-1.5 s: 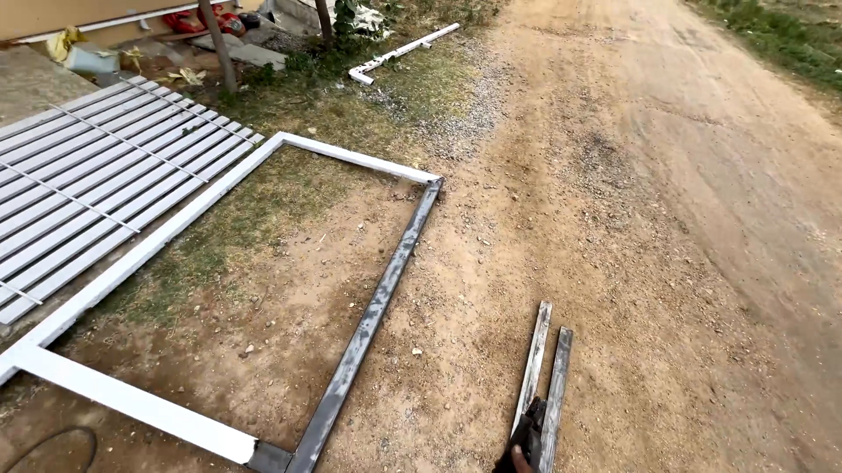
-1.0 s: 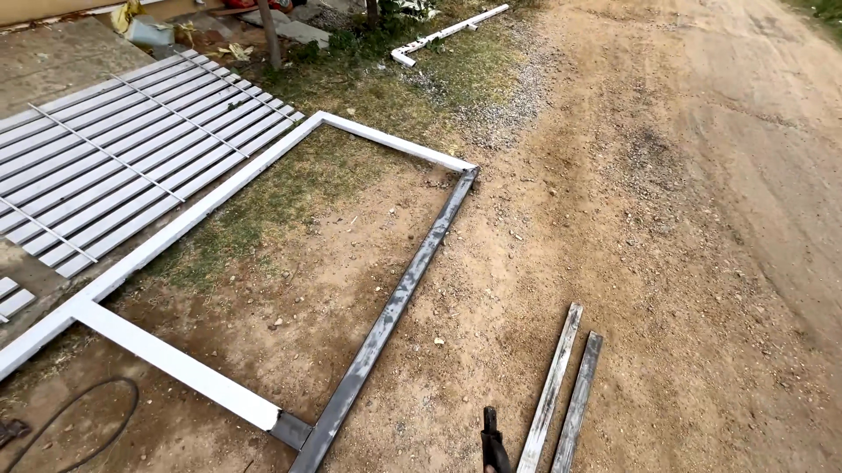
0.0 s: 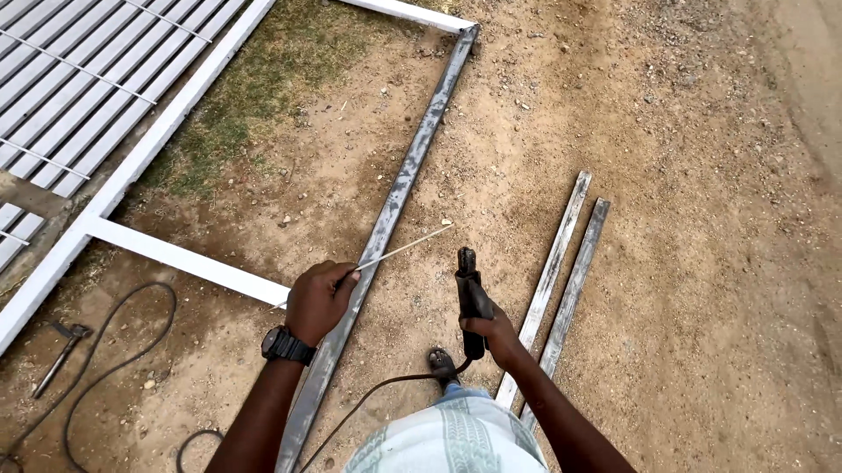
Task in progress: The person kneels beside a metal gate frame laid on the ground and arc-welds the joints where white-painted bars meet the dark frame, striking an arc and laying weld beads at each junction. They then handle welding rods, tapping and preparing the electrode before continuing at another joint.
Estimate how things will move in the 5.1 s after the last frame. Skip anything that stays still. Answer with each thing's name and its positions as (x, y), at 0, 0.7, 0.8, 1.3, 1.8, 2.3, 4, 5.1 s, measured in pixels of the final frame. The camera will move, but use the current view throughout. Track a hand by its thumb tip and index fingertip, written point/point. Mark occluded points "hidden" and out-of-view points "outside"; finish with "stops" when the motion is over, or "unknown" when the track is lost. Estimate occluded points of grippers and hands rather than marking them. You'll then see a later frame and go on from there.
black electrode holder with cable: (471, 301) (454, 308) (455, 307) (446, 316) (430, 327) (388, 346) (355, 348) (254, 396)
thin welding rod: (366, 264) (327, 259) (328, 262) (329, 253) (326, 298) (261, 364) (337, 310) (282, 345)
left hand: (357, 276)/(356, 268) (371, 261)/(366, 253) (371, 262)/(366, 255) (364, 261)/(365, 253) (305, 310)/(285, 296) (246, 380)/(221, 407) outside (169, 374)/(188, 359)
right hand: (465, 321)/(465, 310) (456, 333)/(447, 319) (456, 332)/(448, 318) (443, 345)/(444, 318) (431, 358)/(425, 322) (396, 367)/(387, 341) (327, 373)/(362, 357) (222, 393)/(259, 406)

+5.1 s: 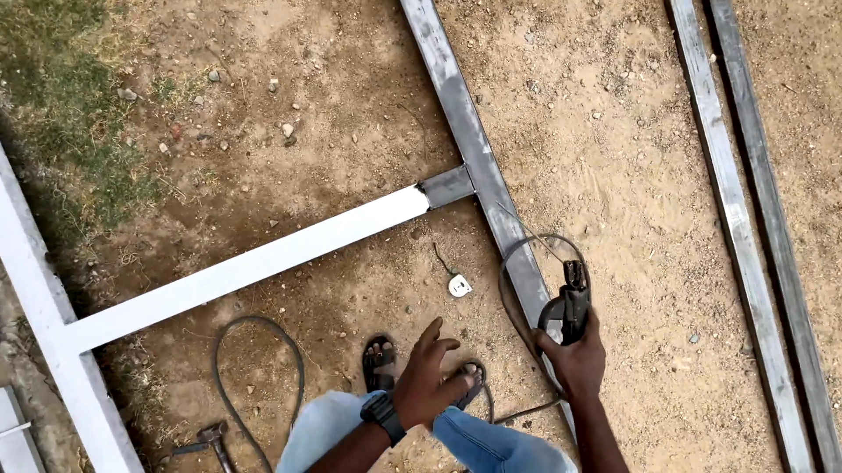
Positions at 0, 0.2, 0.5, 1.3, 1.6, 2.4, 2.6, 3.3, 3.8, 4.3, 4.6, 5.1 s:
black electrode holder with cable: (571, 307) (536, 287) (522, 254) (512, 266) (500, 269) (467, 275) stops
thin welding rod: (529, 231) (500, 214) (492, 198) (476, 208) (461, 213) (427, 226) stops
left hand: (463, 379)/(449, 345) (475, 358)/(467, 328) (477, 307)/(469, 279) (491, 312)/(486, 271) (487, 313)/(479, 274) (466, 300)/(466, 290) stops
right hand: (533, 339)/(581, 312) (507, 309)/(557, 280) (496, 280)/(544, 248) (492, 282)/(535, 253) (482, 289)/(520, 255) (460, 298)/(478, 263) stops

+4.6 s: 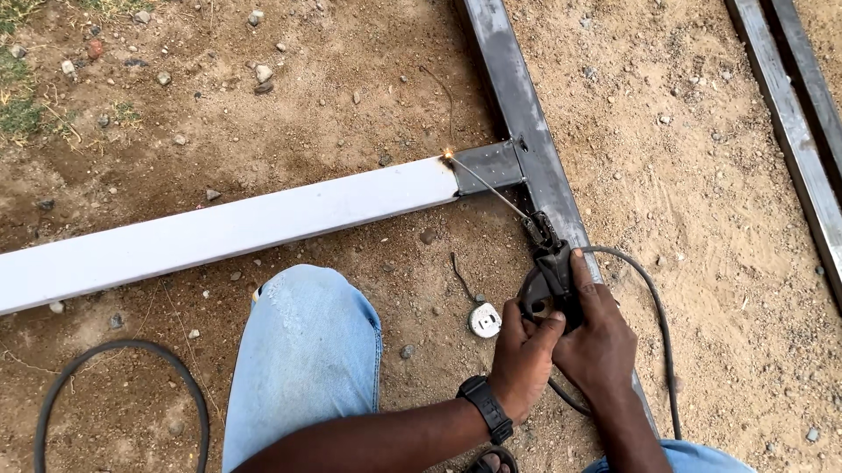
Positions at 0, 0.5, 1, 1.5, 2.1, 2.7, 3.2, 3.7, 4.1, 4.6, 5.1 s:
left hand: (557, 318)/(545, 310) (558, 317)/(547, 307) (559, 320)/(549, 308) (558, 322)/(545, 310) (558, 321)/(546, 307) (557, 324)/(543, 308) (557, 323)/(543, 308) (560, 321)/(544, 291) (558, 321)/(546, 302) (558, 324)/(545, 305) (564, 326)/(546, 289)

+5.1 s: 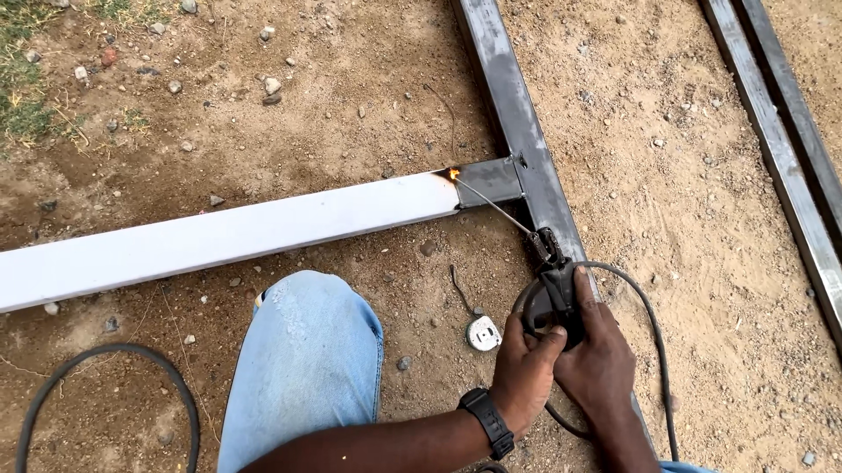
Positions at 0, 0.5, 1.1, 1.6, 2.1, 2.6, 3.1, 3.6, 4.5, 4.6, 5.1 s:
left hand: (562, 333)/(544, 297) (560, 332)/(543, 311) (562, 331)/(547, 307) (560, 333)/(545, 302) (559, 333)/(544, 304) (560, 333)/(545, 310) (561, 334)/(544, 306) (562, 334)/(545, 307) (562, 334)/(548, 320) stops

